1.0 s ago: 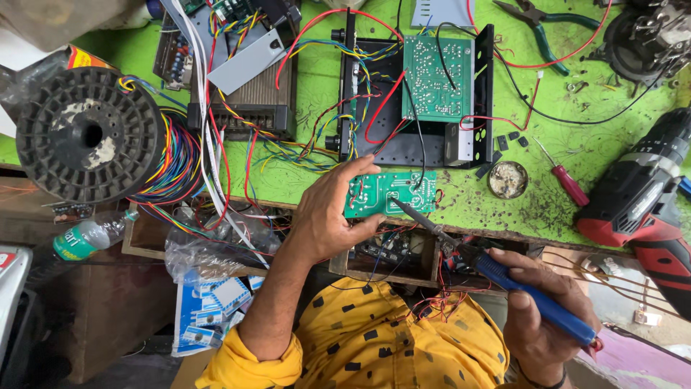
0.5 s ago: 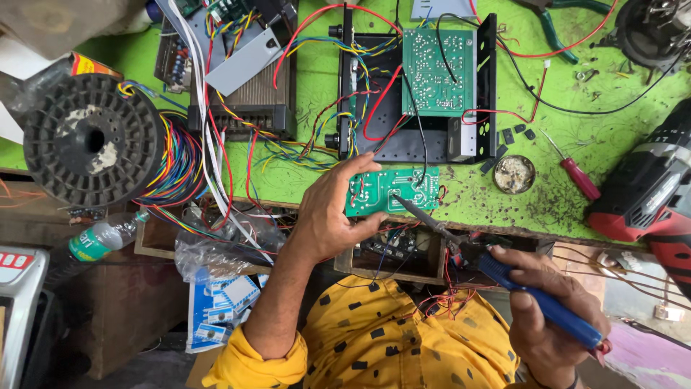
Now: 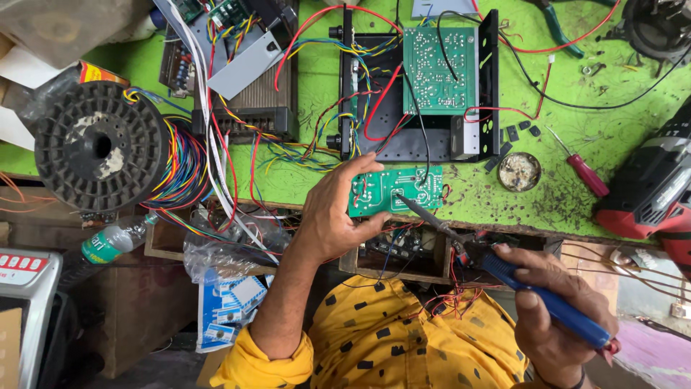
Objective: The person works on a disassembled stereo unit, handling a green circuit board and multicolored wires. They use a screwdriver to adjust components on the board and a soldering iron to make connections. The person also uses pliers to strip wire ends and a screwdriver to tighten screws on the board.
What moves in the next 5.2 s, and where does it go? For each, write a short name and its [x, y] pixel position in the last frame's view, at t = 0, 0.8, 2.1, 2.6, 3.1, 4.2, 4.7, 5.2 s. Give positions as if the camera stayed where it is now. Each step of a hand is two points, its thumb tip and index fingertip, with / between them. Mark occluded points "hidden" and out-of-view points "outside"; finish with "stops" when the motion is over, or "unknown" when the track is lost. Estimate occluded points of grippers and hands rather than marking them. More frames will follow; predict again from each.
right hand: [524, 287]/[523, 272] [531, 289]/[528, 276] [552, 295]/[544, 283] [556, 301]/[550, 286] [549, 298]/[539, 284] [545, 291]/[538, 283] [533, 296]/[531, 282] [551, 305]/[553, 288]

